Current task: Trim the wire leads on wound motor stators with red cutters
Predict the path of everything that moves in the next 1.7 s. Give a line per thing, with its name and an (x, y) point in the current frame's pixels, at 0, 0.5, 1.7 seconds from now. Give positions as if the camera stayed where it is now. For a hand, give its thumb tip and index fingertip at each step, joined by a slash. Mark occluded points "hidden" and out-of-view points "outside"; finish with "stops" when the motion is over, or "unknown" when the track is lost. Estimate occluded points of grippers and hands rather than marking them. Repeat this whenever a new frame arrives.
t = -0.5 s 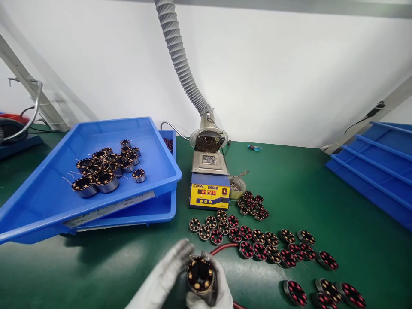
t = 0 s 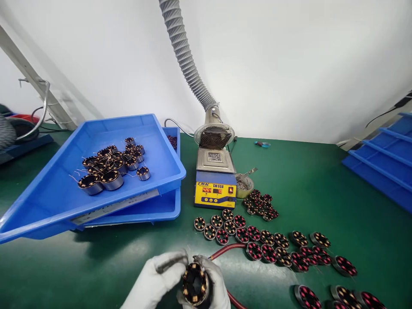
left hand: (185, 256)/(182, 251) (186, 257)/(184, 241) (197, 264)/(200, 264)

